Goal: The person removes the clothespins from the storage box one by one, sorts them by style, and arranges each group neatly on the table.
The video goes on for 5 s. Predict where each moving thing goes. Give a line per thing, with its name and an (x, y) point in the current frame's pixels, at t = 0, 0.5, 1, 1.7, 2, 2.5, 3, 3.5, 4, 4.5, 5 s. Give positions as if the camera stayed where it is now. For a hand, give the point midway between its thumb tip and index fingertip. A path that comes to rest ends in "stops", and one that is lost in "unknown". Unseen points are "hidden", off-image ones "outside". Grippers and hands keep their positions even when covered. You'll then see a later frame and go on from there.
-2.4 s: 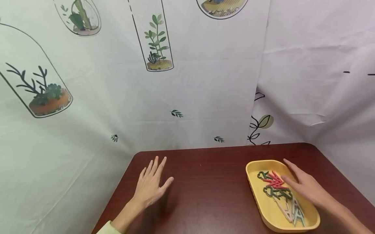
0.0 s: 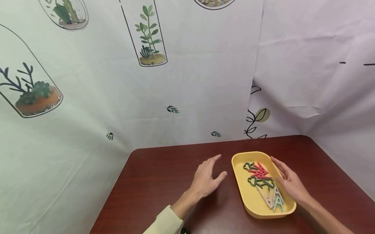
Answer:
left hand: (222, 165) (242, 168) (259, 174) (268, 183) (269, 181) (272, 188) (278, 191) (277, 189) (272, 184) stops

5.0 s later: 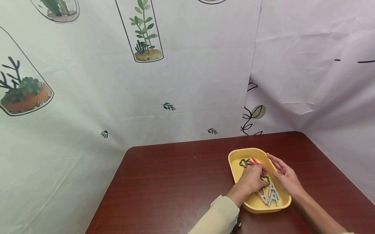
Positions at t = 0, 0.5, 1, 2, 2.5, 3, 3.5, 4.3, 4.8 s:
dark green round clothespin: (265, 179) (265, 179) (266, 180) (267, 181) (268, 182) (267, 177) (266, 172) (263, 164) (262, 162)
left hand: (269, 180) (269, 181) (271, 182) (271, 182) (273, 183) (273, 178) (271, 172) (268, 163) (267, 160)

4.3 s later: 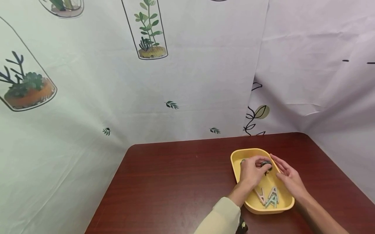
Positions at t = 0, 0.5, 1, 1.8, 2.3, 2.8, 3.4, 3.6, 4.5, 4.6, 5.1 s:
dark green round clothespin: (266, 165) (265, 163) (264, 162) (248, 157) (227, 158) (206, 161) (190, 165) (186, 168) (180, 174) stops
left hand: (271, 164) (270, 161) (268, 159) (249, 154) (226, 153) (204, 157) (188, 160) (184, 163) (178, 168) stops

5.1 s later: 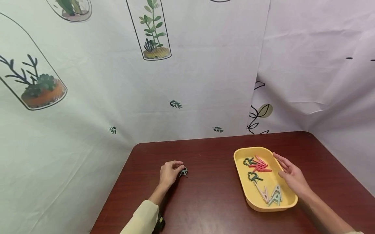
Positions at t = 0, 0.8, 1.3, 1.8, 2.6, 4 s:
left hand: (180, 166) (180, 165) (184, 154) (196, 147) (223, 148) (257, 161)

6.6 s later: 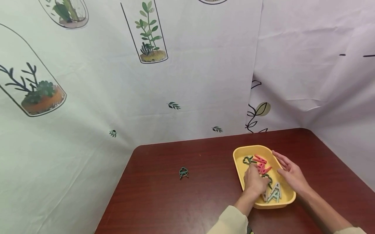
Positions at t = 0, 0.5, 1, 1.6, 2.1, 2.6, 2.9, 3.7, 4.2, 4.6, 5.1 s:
left hand: (264, 175) (268, 174) (268, 176) (271, 179) (272, 181) (273, 182) (272, 181) (270, 182) (269, 182) (270, 182) (273, 181)

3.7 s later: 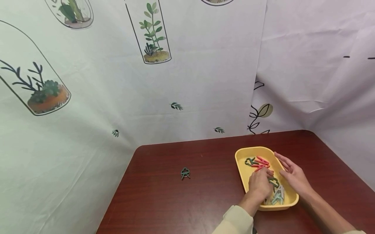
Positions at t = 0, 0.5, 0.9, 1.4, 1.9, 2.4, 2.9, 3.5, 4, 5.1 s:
dark green round clothespin: (274, 183) (273, 183) (274, 183) (275, 182) (276, 181) (277, 180) (276, 178) (274, 171) (274, 171) (268, 164)
left hand: (272, 183) (271, 183) (273, 183) (275, 183) (275, 180) (277, 178) (277, 174) (276, 169) (276, 168) (271, 161)

